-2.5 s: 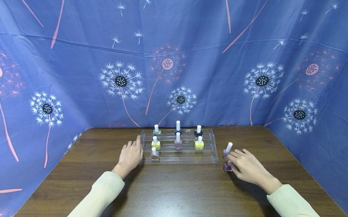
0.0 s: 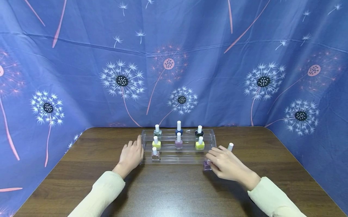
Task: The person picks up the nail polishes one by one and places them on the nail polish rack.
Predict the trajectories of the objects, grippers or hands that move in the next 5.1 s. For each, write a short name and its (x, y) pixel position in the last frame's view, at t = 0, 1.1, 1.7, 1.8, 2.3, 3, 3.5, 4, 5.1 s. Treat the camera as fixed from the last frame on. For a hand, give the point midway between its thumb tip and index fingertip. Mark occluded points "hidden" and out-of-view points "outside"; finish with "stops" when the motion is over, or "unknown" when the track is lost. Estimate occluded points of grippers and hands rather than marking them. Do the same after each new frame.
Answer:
square dark purple nail polish bottle: (208, 165) (188, 167) (181, 163) (180, 161) (178, 155) stops
right hand: (213, 163) (192, 165) (184, 161) (184, 160) (182, 153) (181, 153) (180, 154) (180, 153) (180, 150)

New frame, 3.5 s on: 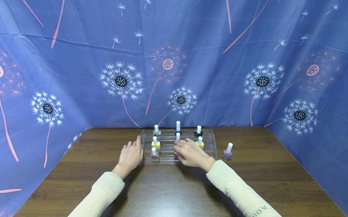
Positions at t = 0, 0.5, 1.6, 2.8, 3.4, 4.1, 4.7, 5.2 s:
right hand: (179, 154) (179, 153) (179, 150) (197, 152) (209, 153) (222, 147) (230, 146) (232, 148)

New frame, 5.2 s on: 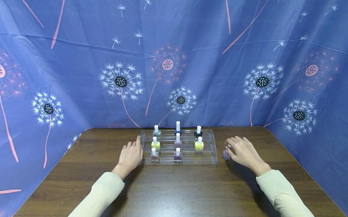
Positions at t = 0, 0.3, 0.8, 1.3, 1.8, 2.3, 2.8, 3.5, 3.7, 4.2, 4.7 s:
rounded mauve nail polish bottle: (227, 154) (227, 154) (227, 153) (228, 153) (227, 152) (222, 149) (216, 150) (207, 152) (205, 153) (203, 155) (202, 155)
right hand: (231, 148) (232, 148) (232, 149) (233, 148) (233, 146) (230, 145) (224, 146) (213, 147) (210, 148) (206, 150) (205, 151)

